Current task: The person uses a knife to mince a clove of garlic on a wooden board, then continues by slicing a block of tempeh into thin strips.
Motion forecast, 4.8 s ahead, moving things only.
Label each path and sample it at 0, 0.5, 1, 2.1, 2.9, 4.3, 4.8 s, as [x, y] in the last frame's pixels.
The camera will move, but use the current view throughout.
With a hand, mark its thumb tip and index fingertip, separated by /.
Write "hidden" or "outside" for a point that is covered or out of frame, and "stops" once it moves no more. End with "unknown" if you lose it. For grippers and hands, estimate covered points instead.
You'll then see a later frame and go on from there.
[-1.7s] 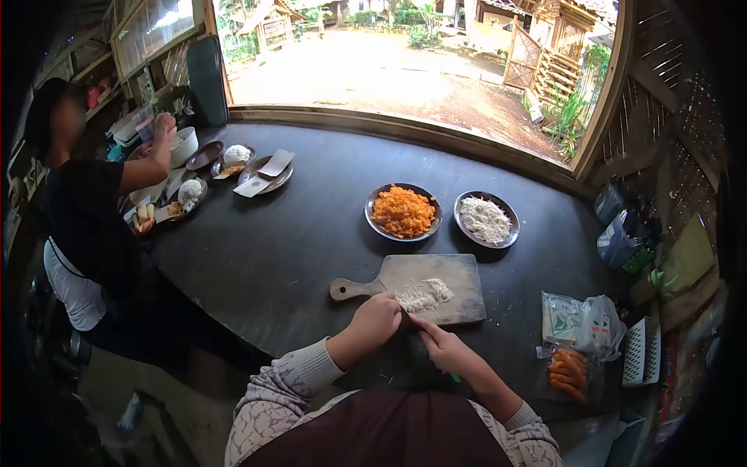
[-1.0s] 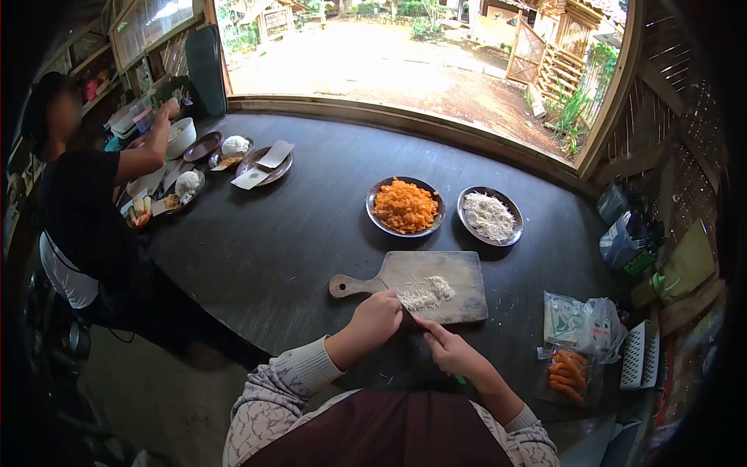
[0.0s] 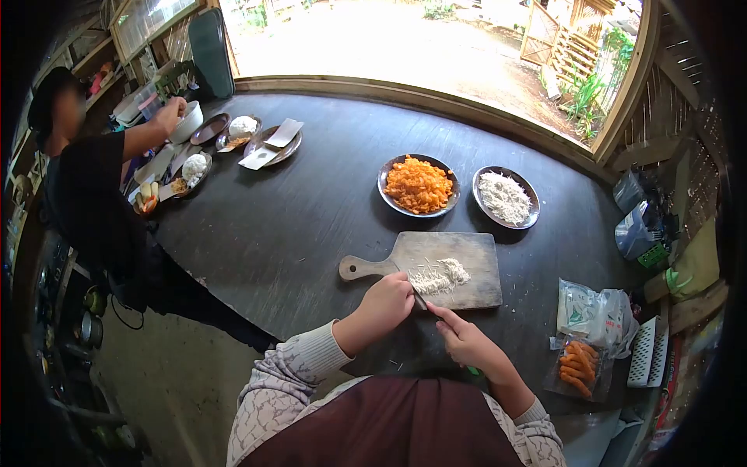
left hand: [411, 294]/[406, 295] [411, 296]/[408, 295] [410, 296]/[406, 297] [409, 300]/[406, 300] [409, 305]/[402, 307] stops

